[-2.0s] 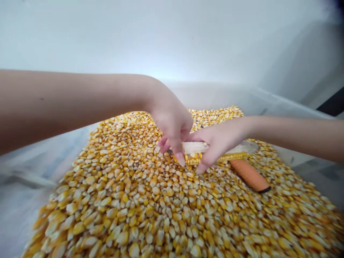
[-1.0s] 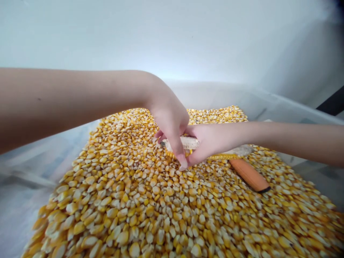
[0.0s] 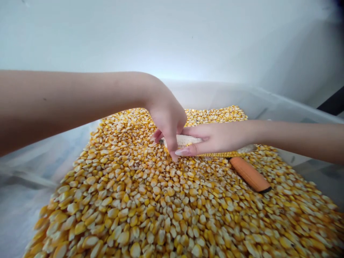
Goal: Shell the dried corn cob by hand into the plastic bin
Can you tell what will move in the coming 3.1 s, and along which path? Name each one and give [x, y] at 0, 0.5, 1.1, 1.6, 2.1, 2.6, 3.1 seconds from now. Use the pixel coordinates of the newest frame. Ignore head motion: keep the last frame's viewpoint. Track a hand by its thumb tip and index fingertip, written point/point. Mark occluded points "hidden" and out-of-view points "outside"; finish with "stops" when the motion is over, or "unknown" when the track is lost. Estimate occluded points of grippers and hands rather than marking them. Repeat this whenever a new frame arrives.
partly shelled dried corn cob: [200, 143] [208, 155] [203, 140] [197, 132] [184, 116] [191, 101] [189, 122]
left hand: [177, 156]/[163, 146] [177, 156]/[166, 147] [169, 145]/[159, 135] [174, 138]/[181, 130] [168, 128]/[178, 123] [184, 117]/[177, 104] [179, 136]/[180, 129]
right hand: [189, 157]/[170, 143] [195, 161]/[176, 144] [186, 126]/[178, 138] [187, 128]/[179, 133] [193, 116]/[199, 125] [205, 102]/[208, 112] unknown

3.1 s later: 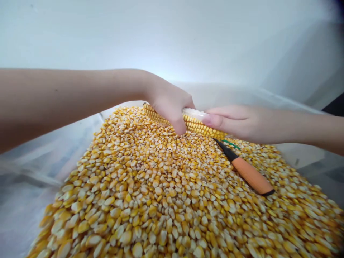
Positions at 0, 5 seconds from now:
partly shelled dried corn cob: [191, 120] [208, 141]

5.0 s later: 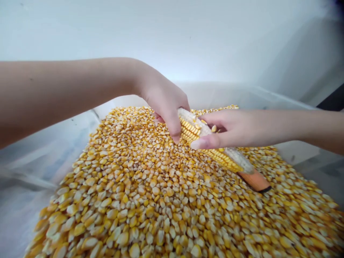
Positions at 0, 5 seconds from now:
partly shelled dried corn cob: [206, 140] [215, 151]
right hand: [202, 143]/[199, 139] [189, 129]/[189, 136]

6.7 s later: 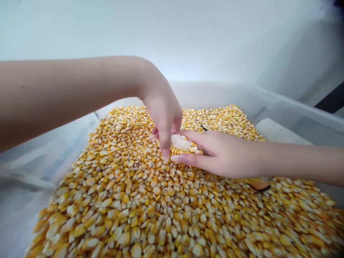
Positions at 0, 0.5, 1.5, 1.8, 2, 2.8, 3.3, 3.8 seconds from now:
partly shelled dried corn cob: [200, 153] [211, 169] [209, 148] [205, 140] [199, 138] [198, 141] [193, 143] [190, 148]
left hand: [171, 151]/[161, 142] [173, 153]/[164, 144] [178, 154]/[179, 141] [186, 144]/[180, 136] [188, 144]/[176, 141] [182, 149]/[164, 140] [177, 142]/[167, 136] [163, 144]/[161, 137]
right hand: [181, 158]/[176, 146] [184, 145]/[190, 157] [187, 133]/[175, 133] [189, 150]/[174, 135] [188, 148]/[179, 143] [187, 148]/[183, 142] [188, 152]/[186, 145] [187, 149]/[182, 145]

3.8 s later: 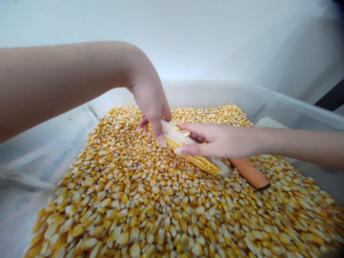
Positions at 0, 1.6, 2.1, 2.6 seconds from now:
partly shelled dried corn cob: [187, 145] [187, 139] [189, 138] [185, 139]
left hand: [160, 142]/[158, 135] [167, 148]/[152, 134] [166, 143]/[151, 131] [162, 138]/[154, 128]

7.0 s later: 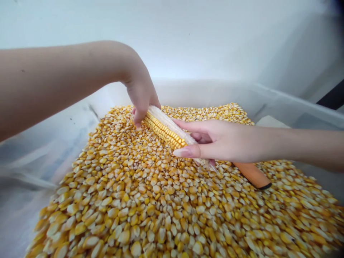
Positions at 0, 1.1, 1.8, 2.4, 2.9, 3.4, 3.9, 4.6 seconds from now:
partly shelled dried corn cob: [170, 133] [168, 124] [171, 122] [170, 126] [169, 126] [168, 129] [167, 128] [167, 124]
right hand: [183, 154]/[168, 124] [185, 143]/[172, 122] [187, 138]/[174, 111] [189, 135]/[173, 116] [188, 150]/[173, 130] [187, 158]/[174, 122] [184, 155]/[174, 127] [189, 154]/[188, 146]

